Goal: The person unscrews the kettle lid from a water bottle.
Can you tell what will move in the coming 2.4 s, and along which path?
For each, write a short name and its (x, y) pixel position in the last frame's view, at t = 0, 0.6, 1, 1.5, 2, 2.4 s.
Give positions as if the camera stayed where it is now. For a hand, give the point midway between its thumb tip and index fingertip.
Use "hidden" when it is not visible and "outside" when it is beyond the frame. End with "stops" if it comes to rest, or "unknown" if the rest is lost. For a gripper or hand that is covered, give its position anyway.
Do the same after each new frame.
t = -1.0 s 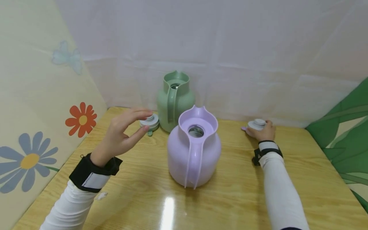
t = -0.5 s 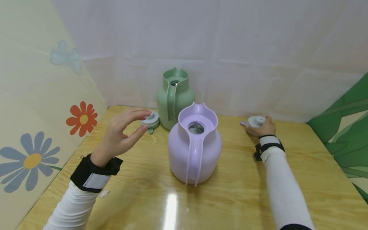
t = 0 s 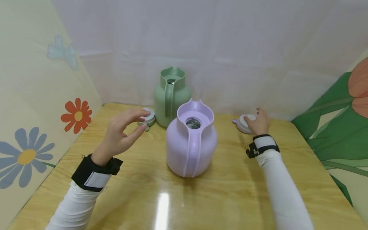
left hand: (154, 120) (154, 128) (155, 131) (156, 133) (165, 139) (165, 141)
right hand: (260, 112) (253, 113) (239, 124) (213, 150) (187, 166) (189, 166)

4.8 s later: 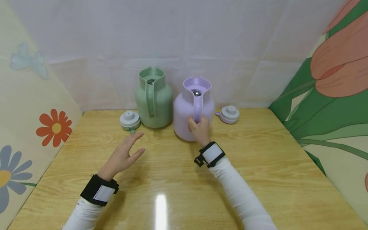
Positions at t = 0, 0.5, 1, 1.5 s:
purple thermos kettle: (194, 109) (195, 106) (197, 102) (197, 98)
right hand: (197, 121) (198, 116) (200, 111) (201, 106)

